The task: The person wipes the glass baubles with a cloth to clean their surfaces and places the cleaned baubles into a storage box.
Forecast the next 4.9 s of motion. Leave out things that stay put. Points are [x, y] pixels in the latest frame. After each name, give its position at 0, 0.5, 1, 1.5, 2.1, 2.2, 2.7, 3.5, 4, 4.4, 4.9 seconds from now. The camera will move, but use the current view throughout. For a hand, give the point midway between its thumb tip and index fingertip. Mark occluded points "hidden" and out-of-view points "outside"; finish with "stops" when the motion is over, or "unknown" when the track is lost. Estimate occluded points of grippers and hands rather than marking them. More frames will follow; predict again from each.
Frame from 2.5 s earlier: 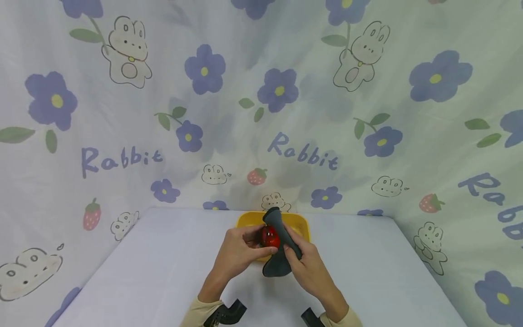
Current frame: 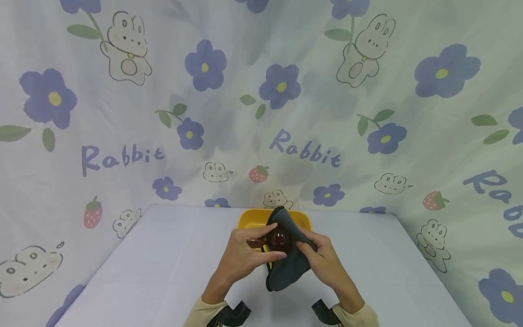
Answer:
red glass bauble: [279, 240] [277, 234] [275, 232] [273, 234] [277, 244] [279, 245] [281, 245] [273, 230] [272, 232] [273, 236] [280, 245]
dark gray cleaning cloth: [290, 256] [290, 255] [291, 254] [290, 244] [283, 237] [286, 238] [295, 256] [289, 257] [292, 251] [287, 241] [286, 238]
left hand: [272, 240] [271, 234] [268, 230] [267, 235] [273, 246] [275, 247] [275, 245] [266, 230] [264, 230] [268, 237] [276, 247]

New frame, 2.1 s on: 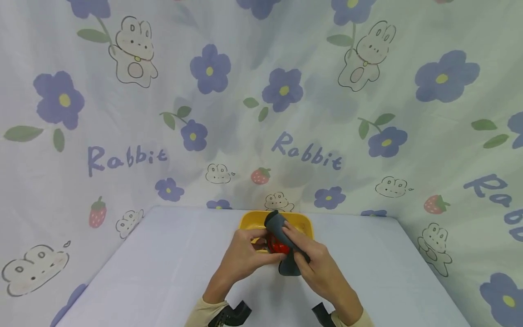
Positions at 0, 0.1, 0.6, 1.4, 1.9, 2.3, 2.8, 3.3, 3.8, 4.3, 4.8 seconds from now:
red glass bauble: [279, 244] [281, 245] [283, 245] [275, 231] [274, 232] [275, 236] [282, 245] [283, 242] [276, 232] [272, 233] [272, 236]
dark gray cleaning cloth: [285, 237] [287, 239] [296, 257] [290, 258] [293, 252] [289, 241] [288, 238] [296, 254] [290, 252] [289, 249] [287, 242]
left hand: [275, 247] [276, 248] [277, 245] [268, 231] [266, 231] [270, 238] [278, 248] [275, 242] [269, 232] [267, 232] [270, 237]

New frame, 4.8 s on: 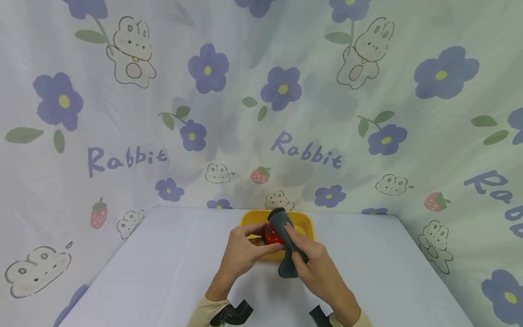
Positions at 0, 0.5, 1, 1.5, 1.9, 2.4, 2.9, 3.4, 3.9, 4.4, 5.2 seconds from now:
red glass bauble: [272, 235] [279, 242] [283, 243] [279, 234] [273, 231] [275, 238] [284, 245] [285, 242] [275, 231] [274, 234] [285, 244]
dark gray cleaning cloth: [287, 241] [286, 238] [295, 256] [292, 255] [291, 252] [289, 241] [293, 239] [298, 252] [291, 251] [291, 241] [297, 244]
left hand: [270, 236] [276, 244] [276, 243] [272, 233] [267, 229] [272, 239] [279, 246] [277, 242] [268, 229] [270, 232] [282, 246]

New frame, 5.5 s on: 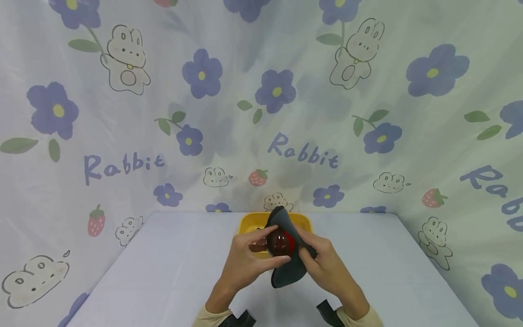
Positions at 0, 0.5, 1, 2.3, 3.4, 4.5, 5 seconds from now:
red glass bauble: [281, 243] [275, 235] [273, 234] [280, 244] [269, 233] [281, 245] [279, 238]
left hand: [276, 243] [269, 233] [268, 233] [273, 244] [265, 233] [277, 245] [272, 237]

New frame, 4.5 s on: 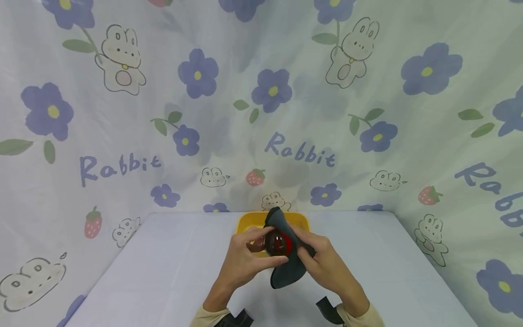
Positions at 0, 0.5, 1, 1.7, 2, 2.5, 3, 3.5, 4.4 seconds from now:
red glass bauble: [279, 243] [276, 237] [273, 232] [272, 235] [273, 239] [279, 246] [277, 240] [271, 233] [269, 236]
dark gray cleaning cloth: [293, 252] [291, 251] [288, 247] [288, 243] [285, 240] [292, 244] [291, 251] [286, 248] [286, 243]
left hand: [274, 244] [270, 236] [265, 228] [269, 236] [271, 240] [275, 245] [271, 240] [265, 231] [267, 236]

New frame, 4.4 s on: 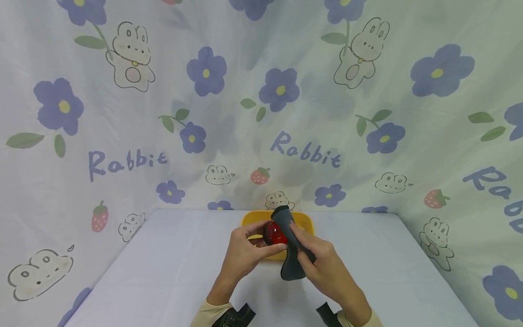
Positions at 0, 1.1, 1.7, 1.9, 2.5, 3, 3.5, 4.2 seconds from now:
red glass bauble: [275, 234] [283, 242] [277, 233] [276, 231] [274, 232] [277, 240] [282, 243] [279, 237]
left hand: [272, 235] [277, 241] [272, 232] [272, 231] [271, 232] [276, 242] [279, 244] [273, 237]

